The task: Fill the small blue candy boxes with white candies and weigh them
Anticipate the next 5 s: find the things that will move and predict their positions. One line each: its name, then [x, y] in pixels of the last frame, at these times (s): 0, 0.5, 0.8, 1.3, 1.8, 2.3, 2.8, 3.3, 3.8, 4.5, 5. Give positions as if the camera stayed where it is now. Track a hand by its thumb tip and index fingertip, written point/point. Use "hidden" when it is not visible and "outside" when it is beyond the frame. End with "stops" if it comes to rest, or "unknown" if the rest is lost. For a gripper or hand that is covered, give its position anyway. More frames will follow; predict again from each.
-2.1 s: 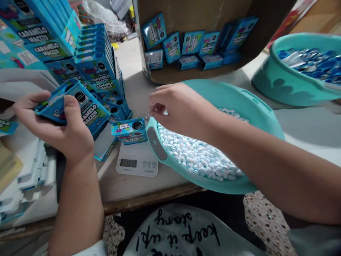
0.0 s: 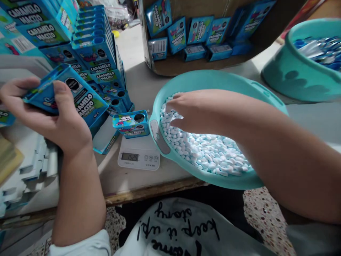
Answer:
right hand: [166, 115]/[179, 115] [162, 117]/[184, 122] [165, 99]/[173, 106] [137, 110]/[142, 120] [150, 99]/[151, 109] [179, 103]/[166, 105] [155, 97]/[147, 106] [146, 106]/[133, 109] [166, 99]/[155, 98] [175, 121]/[176, 122] [178, 119]/[181, 122]

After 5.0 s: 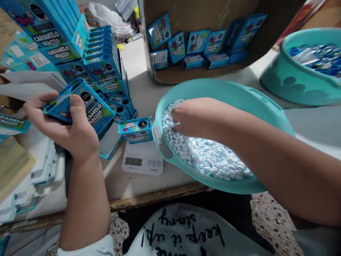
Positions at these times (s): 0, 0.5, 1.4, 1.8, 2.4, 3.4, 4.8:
small blue candy box: [136, 130] [134, 131] [104, 118] [102, 119] [107, 120] [109, 106] hidden
small blue candy box: [81, 107] [55, 108] [34, 105] [38, 104] [48, 109] [63, 105] [129, 122]
left hand: [77, 105]/[56, 99] [58, 104]/[7, 99] [22, 93]/[18, 103] [30, 92]/[35, 101] [35, 98]/[27, 106] [60, 94]/[54, 94] [132, 122]/[125, 109]
right hand: [180, 125]/[183, 128] [144, 133]/[137, 122] [104, 117]/[116, 109] [104, 116]/[115, 114] [96, 118]/[113, 111] [112, 113]/[107, 98] [193, 128]/[193, 125]

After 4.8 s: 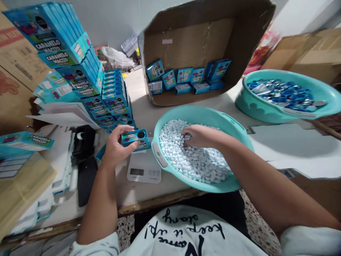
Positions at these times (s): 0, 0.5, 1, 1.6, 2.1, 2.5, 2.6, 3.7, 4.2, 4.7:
left hand: [138, 140]/[132, 131] [133, 136]/[131, 127] [113, 126]/[112, 125] [113, 125]/[111, 124] [109, 125]/[107, 125] unknown
right hand: [183, 143]/[184, 140] [183, 139]/[184, 139] [184, 132]/[183, 133] [182, 151]/[177, 137] [187, 145]/[184, 141] [185, 139]/[185, 136] [185, 139]/[185, 135] unknown

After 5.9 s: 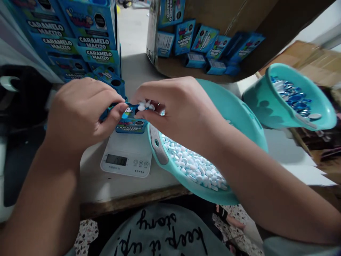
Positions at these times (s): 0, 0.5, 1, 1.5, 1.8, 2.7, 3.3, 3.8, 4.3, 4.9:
left hand: [124, 106]/[122, 106] [122, 107]/[123, 106] [128, 114]/[134, 112] [126, 115]/[135, 108] [108, 97]/[114, 85] [108, 89]/[111, 90] [128, 107]/[128, 100] [131, 110]/[128, 110] [126, 108]/[124, 109] [111, 94]/[115, 95]
right hand: [141, 111]/[136, 111] [144, 110]/[131, 104] [143, 109]/[135, 103] unknown

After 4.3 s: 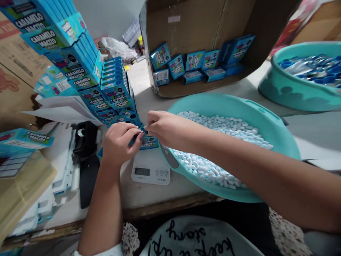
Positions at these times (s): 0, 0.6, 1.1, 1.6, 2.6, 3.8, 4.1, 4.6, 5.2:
left hand: [141, 133]/[140, 134] [132, 128]/[134, 127] [130, 126]/[132, 123] [131, 127]/[133, 127] [138, 132]/[140, 132] [126, 128]/[132, 123] [119, 122]/[124, 120] [122, 122]/[127, 120] [123, 123]/[129, 120]
right hand: [152, 133]/[155, 140] [177, 137]/[183, 129] [182, 129]/[187, 128] [146, 118]/[142, 121] [145, 131]/[140, 131] [182, 144]/[178, 130] [182, 142]/[182, 137] [182, 128]/[178, 127] [196, 130]/[189, 134]

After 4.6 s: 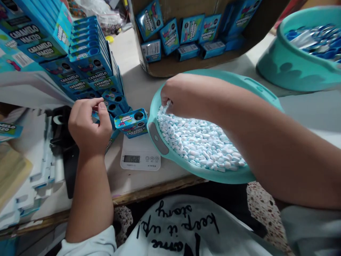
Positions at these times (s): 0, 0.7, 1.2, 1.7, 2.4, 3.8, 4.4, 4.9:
left hand: [100, 103]/[108, 101] [103, 104]/[110, 102] [101, 104]/[106, 102] [100, 104]/[104, 103] [98, 104]/[103, 104] [104, 104]/[110, 106] [120, 110]/[124, 111] [120, 110]/[123, 110]
right hand: [173, 109]/[169, 109] [189, 111]/[181, 116] [146, 109]/[143, 113] [172, 119]/[170, 116] [167, 112]/[169, 113] [181, 106]/[180, 111] [182, 108]/[179, 116] [166, 113]/[178, 117]

